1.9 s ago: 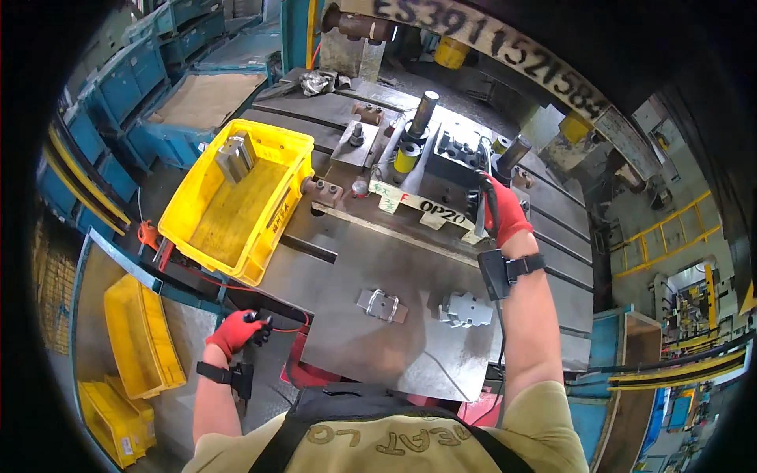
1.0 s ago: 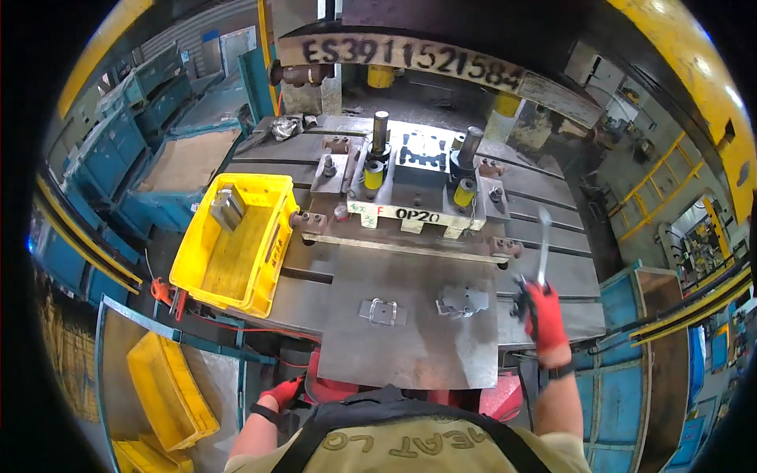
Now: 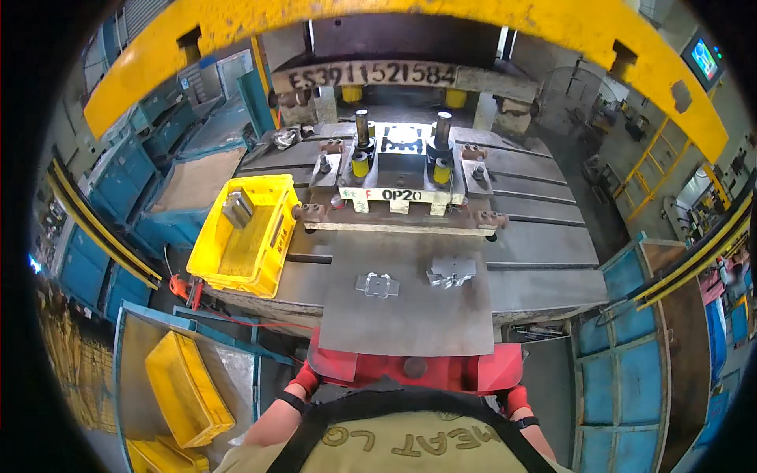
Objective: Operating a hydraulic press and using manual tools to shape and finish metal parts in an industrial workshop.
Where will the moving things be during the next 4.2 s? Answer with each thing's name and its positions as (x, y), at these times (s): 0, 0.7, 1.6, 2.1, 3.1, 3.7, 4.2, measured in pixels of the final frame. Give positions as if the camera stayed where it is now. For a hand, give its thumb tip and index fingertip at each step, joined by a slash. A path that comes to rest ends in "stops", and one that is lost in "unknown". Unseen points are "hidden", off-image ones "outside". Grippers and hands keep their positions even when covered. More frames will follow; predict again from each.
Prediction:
metal pickup wand tool: hidden (526, 374) (486, 315) (494, 314) (457, 177) (455, 165) (455, 162)
notched steel plate: (402, 136) (402, 136) (405, 143) (404, 135) (392, 296) (381, 285) (381, 285)
notched steel plate: hidden hidden (456, 275) (456, 280) (417, 145) stops
left hand: (342, 353)/(345, 343) (323, 365)/(329, 360) (402, 147)/(385, 142) (401, 123)/(391, 121) (408, 316)/(402, 282) (354, 313)/(343, 292) (317, 360)/(316, 361)
right hand: (506, 387)/(507, 389) (521, 380)/(520, 382) (489, 346)/(490, 351) (506, 363)/(491, 354) (474, 190)/(462, 197) (470, 173)/(467, 184) (472, 176)/(469, 185)

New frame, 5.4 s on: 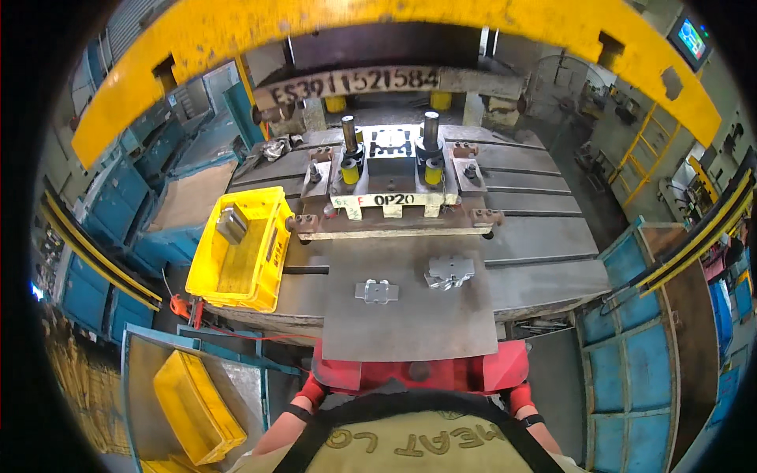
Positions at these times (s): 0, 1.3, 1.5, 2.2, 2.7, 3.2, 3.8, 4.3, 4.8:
metal pickup wand tool: hidden (489, 313) (496, 312) (480, 241) (430, 167) (438, 164) (596, 330) (561, 349) (530, 363)
notched steel plate: (390, 140) (390, 140) (401, 146) (384, 189) (387, 305) (393, 304) (378, 293) stops
notched steel plate: (451, 268) (451, 268) (461, 267) (439, 189) (399, 150) (404, 147) (393, 140) stops
left hand: (346, 367)/(351, 364) (384, 152)/(371, 145) (399, 149)/(383, 147) (375, 195)/(375, 184) (393, 323)/(380, 294) (408, 327)/(408, 292) (329, 321)/(311, 299) (348, 360)/(355, 355) (345, 364)/(352, 359)
right hand: (515, 380)/(516, 376) (497, 337)/(495, 341) (500, 344)/(498, 347) (490, 269)/(477, 270) (443, 169)/(440, 186) (452, 176)/(448, 187) (588, 341)/(580, 342) (531, 378)/(526, 381) (518, 380)/(516, 382)

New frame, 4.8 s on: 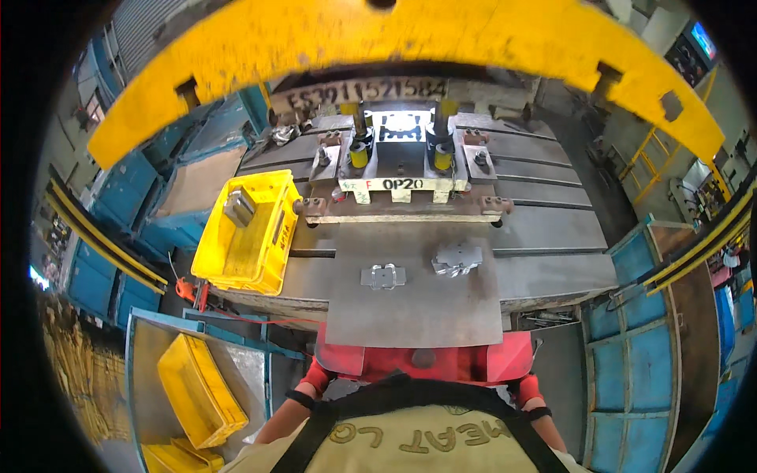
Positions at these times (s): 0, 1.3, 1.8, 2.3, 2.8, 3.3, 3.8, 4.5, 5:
metal pickup wand tool: (533, 356) (496, 300) (491, 308) (498, 295) (503, 292) (499, 288) (492, 286) (497, 289) (501, 291)
notched steel plate: (400, 123) (404, 130) (398, 106) (381, 266) (390, 278) (391, 280) (386, 276) (377, 268) (377, 268)
notched steel plate: hidden (462, 274) (462, 274) (469, 262) (473, 257) (470, 253) (459, 250) (470, 252) (475, 250)
left hand: (349, 350)/(356, 346) (398, 131)/(382, 127) (391, 99)/(391, 100) (371, 270)/(375, 261) (399, 291)/(388, 263) (402, 305)/(412, 265) (423, 263)/(417, 238) (449, 254)/(453, 254) (451, 252)/(456, 249)
right hand: (521, 373)/(519, 374) (498, 329)/(499, 333) (498, 340)/(500, 347) (503, 321)/(508, 323) (511, 311)/(505, 316) (509, 312)/(500, 316) (497, 324)/(491, 316) (497, 325)/(496, 322) (500, 328)/(501, 318)

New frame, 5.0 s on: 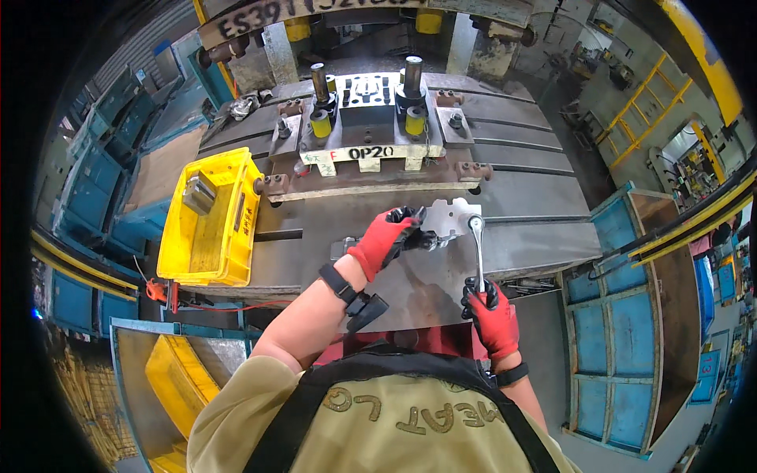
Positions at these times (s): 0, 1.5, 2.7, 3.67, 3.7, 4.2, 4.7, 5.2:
metal pickup wand tool: (479, 260) (494, 265) (401, 111) (405, 108) (408, 106) (568, 307) hidden hidden
notched steel plate: (450, 218) (432, 218) (371, 98) (371, 94) stops
left hand: (424, 220)/(430, 217) (426, 222)/(422, 214) (297, 345)/(300, 347) (317, 341)/(316, 344) (317, 341)/(315, 343) (333, 339)/(342, 337) (333, 330)/(340, 324) (338, 325)/(344, 319)
right hand: (480, 298)/(480, 288) (489, 308)/(481, 297) (410, 113)/(406, 138) (414, 117)/(412, 132) (419, 118)/(416, 131) (553, 315)/(554, 315) (514, 333)/(515, 335) (514, 326)/(516, 327)

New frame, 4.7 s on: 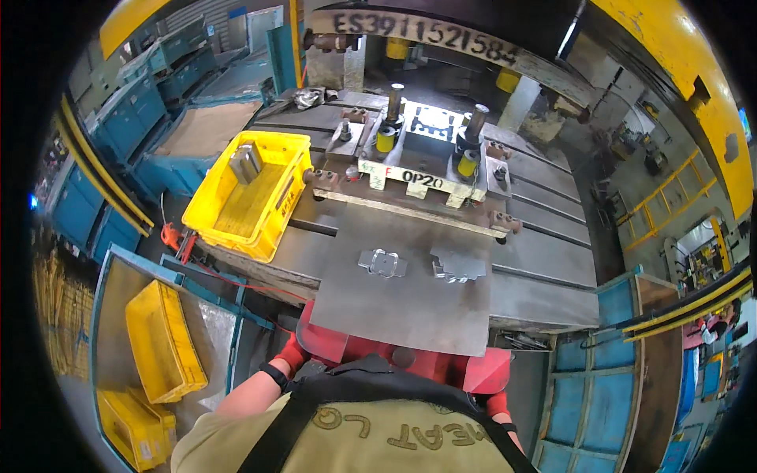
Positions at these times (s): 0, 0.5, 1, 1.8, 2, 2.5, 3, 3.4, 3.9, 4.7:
metal pickup wand tool: hidden hidden hidden (561, 347) (554, 332) (511, 319) (503, 311) (502, 301) (484, 306) (459, 148)
notched steel plate: (382, 263) (382, 263) (382, 263) (398, 273) (381, 266) (381, 266) (381, 266) hidden hidden hidden
notched steel plate: (433, 121) (433, 121) (433, 121) (433, 121) (433, 121) (434, 121) (391, 240) (386, 265) stops
notched steel plate: hidden hidden hidden hidden hidden (462, 264) (462, 264) (462, 264) (461, 261) (436, 124)
left hand: (327, 331)/(335, 329) (333, 329)/(340, 324) (316, 334)/(313, 331) (406, 287)/(409, 251) (423, 199)/(415, 162) (437, 115)/(429, 113) (377, 241)/(383, 234) (380, 274)/(381, 244) (382, 286)/(395, 248) (309, 341)/(302, 338)
right hand: (496, 384)/(497, 385) (499, 377)/(500, 379) (500, 379)/(500, 382) (544, 356)/(557, 357) (536, 345)/(552, 344) (493, 350)/(506, 336) (486, 343)/(499, 327) (488, 336)/(499, 322) (489, 328)/(482, 329) (469, 159)/(455, 172)

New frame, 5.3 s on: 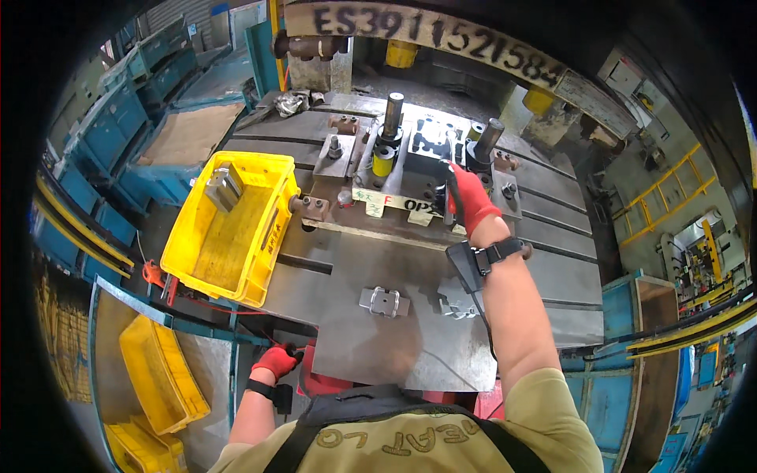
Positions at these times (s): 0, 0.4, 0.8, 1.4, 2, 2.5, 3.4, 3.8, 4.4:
metal pickup wand tool: (452, 158) (474, 161) (560, 365) hidden hidden (551, 363) (482, 325) (478, 330) (482, 316)
notched steel plate: (433, 137) (439, 135) (439, 135) (439, 135) (439, 135) (439, 135) (434, 132) (423, 124) (383, 289)
left hand: (310, 360)/(303, 350) (308, 359)/(300, 356) (320, 367)/(323, 358) (324, 340)/(322, 320) (321, 334)/(330, 318) (293, 321)/(293, 319) (428, 135)/(411, 121) (414, 112)/(412, 112) (373, 289)/(365, 266)
right hand: (462, 162)/(451, 184) (486, 187)/(478, 196) (544, 375)/(545, 372) (494, 387)/(490, 392) (490, 383)/(487, 389) (544, 374)/(540, 377) (480, 368)/(483, 367) (481, 366)/(477, 364) (481, 355)/(479, 346)

